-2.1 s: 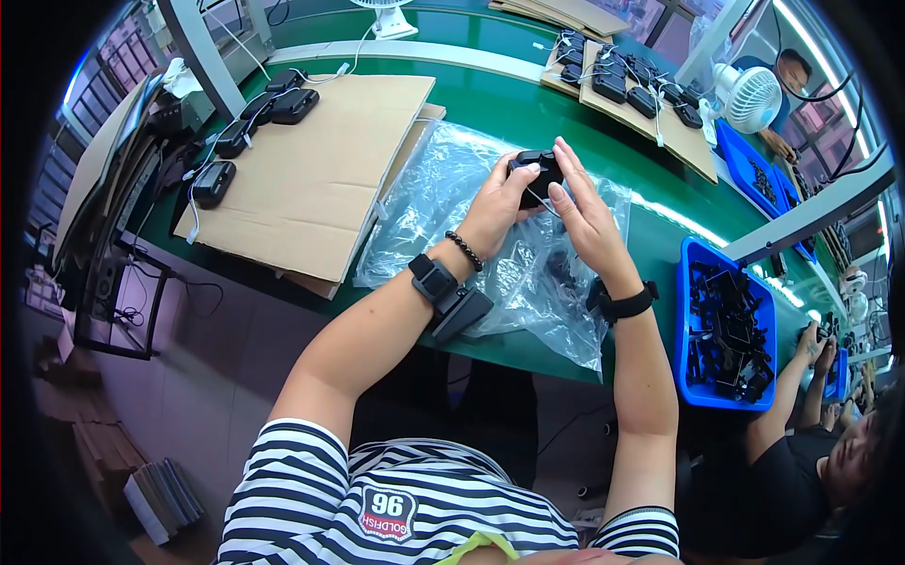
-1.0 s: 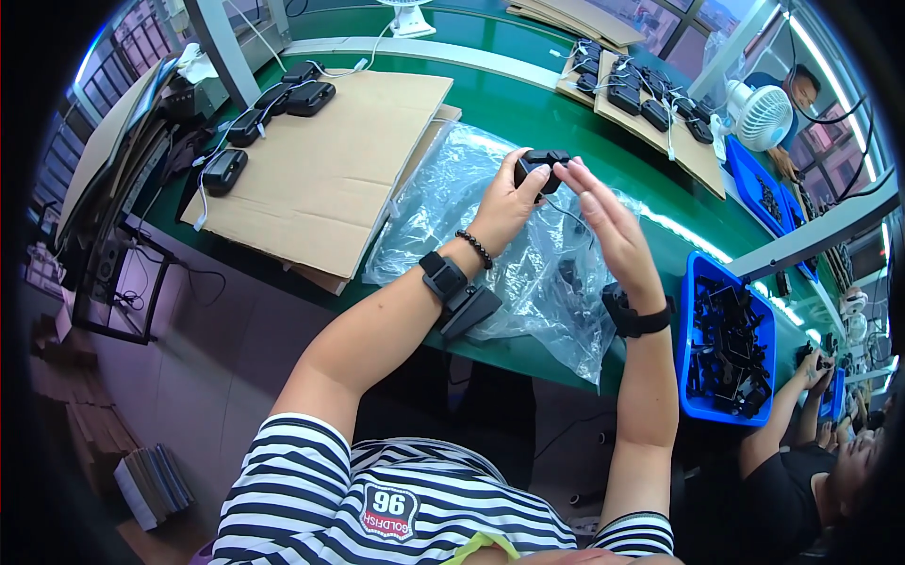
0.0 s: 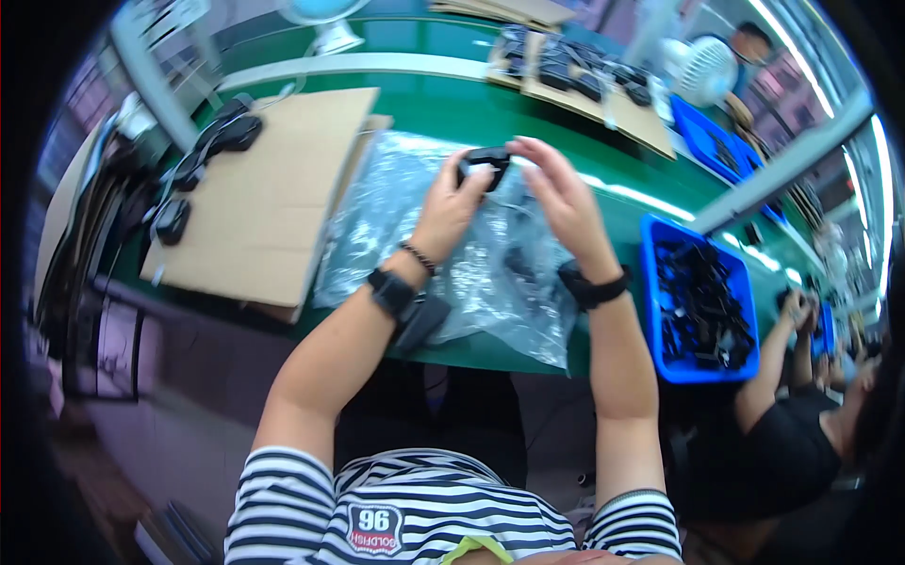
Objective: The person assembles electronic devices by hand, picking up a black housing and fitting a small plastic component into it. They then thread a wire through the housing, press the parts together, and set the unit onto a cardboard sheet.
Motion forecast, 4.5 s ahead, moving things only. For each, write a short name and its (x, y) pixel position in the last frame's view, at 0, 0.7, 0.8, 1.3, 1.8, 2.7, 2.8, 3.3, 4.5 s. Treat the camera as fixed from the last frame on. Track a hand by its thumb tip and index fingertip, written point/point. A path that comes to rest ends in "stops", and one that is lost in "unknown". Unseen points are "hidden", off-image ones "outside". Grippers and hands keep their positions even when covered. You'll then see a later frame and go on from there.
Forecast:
black device housing with white wire: (484, 167) (493, 192) (494, 194) (489, 193) (498, 195) stops
left hand: (478, 169)/(470, 154) (489, 192)/(488, 171) (491, 193)/(490, 171) (487, 192)/(487, 172) (493, 197)/(492, 175) (504, 208)/(499, 182) stops
right hand: (519, 172)/(509, 147) (507, 184)/(521, 175) (506, 192)/(519, 180) (501, 184)/(509, 170) (506, 191)/(510, 177) (517, 191)/(517, 173) (519, 195)/(516, 176) (515, 194)/(512, 175) (519, 198)/(517, 180)

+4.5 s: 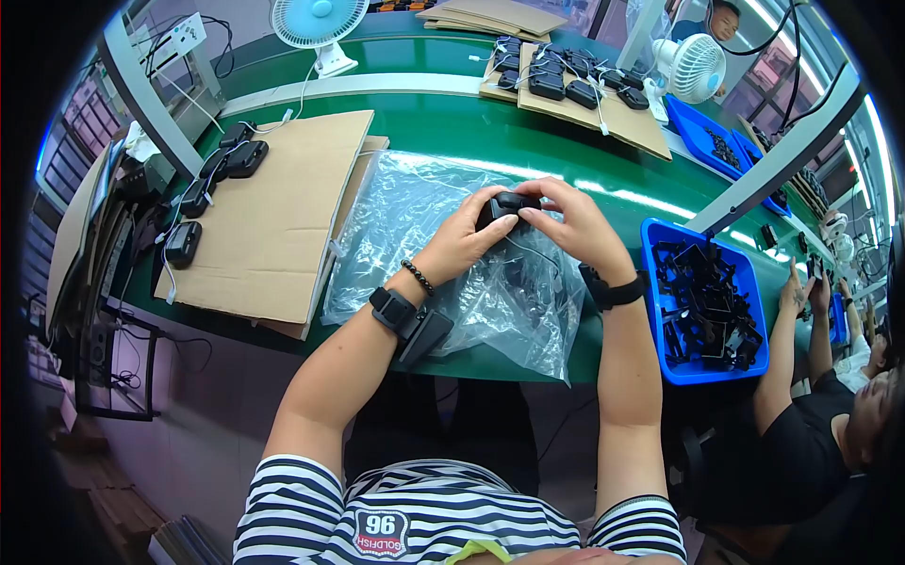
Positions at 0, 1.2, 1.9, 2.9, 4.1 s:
black device housing with white wire: (506, 212) (505, 211) (503, 209) (507, 211) (528, 176)
left hand: (510, 220)/(504, 191) (508, 218)/(502, 191) (504, 216)/(499, 191) (508, 218)/(501, 192) (477, 177)/(495, 181)
right hand: (522, 210)/(520, 193) (520, 207)/(521, 189) (521, 208)/(522, 190) (523, 209)/(525, 192) (533, 166)/(533, 163)

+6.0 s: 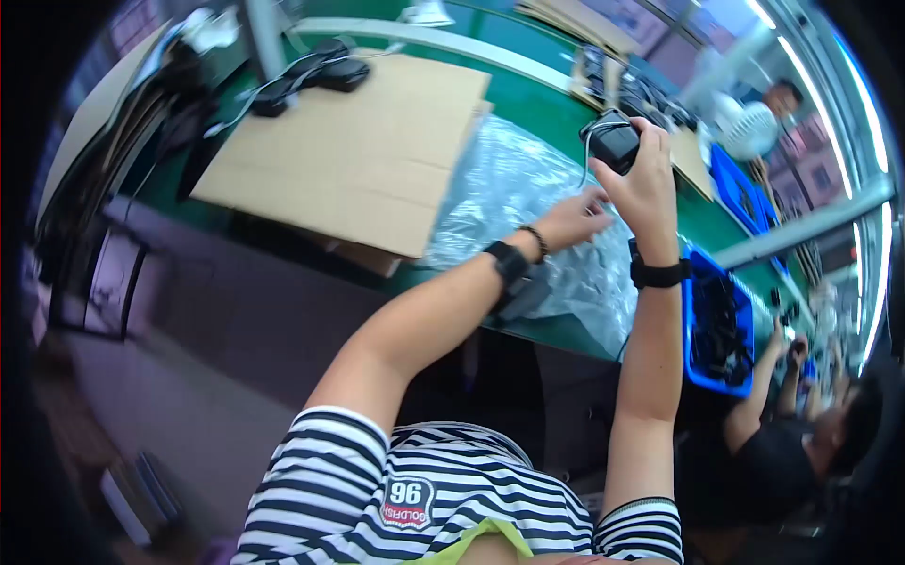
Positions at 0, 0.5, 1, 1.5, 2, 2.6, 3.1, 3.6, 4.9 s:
black device housing with white wire: (612, 143) (602, 176) (604, 200) (595, 197) (598, 197) (586, 179) stops
black plastic U-shaped bracket: hidden hidden hidden hidden (719, 240) (611, 179) (603, 186) stops
left hand: (611, 222)/(608, 209) (587, 162)/(607, 174) (585, 165)/(600, 180) (583, 169)/(592, 179) (591, 172)/(593, 177) (585, 163)/(578, 158) (594, 167)/(580, 159) stops
right hand: (597, 158)/(628, 119) (588, 199)/(623, 165) (704, 248)/(706, 249) (703, 266)/(706, 253) (725, 259)/(728, 245) (612, 204)/(608, 187) (593, 213)/(601, 200) (634, 239)/(634, 231) (619, 243)/(613, 232)

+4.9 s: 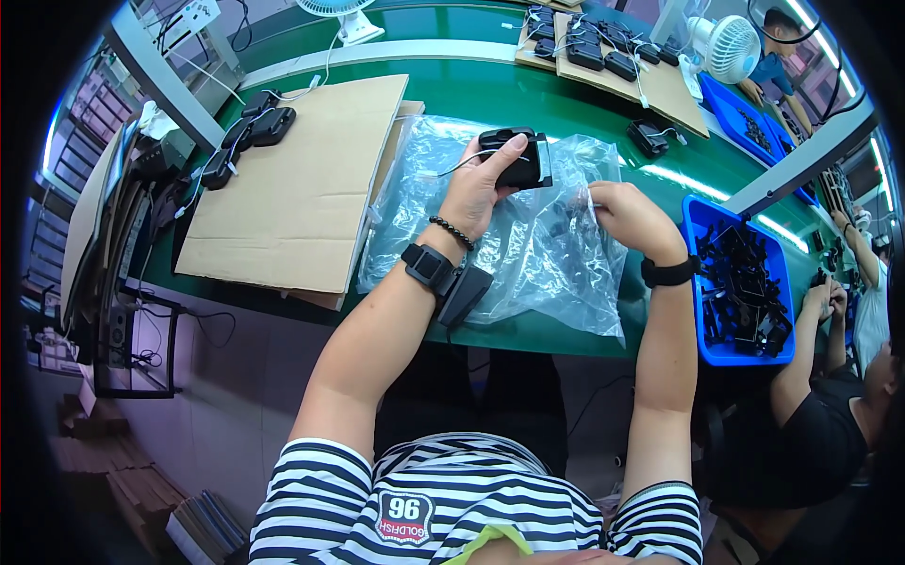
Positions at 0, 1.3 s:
left hand: (518, 138)/(509, 133) (555, 179)/(529, 145)
right hand: (590, 213)/(580, 202) (560, 156)/(553, 140)

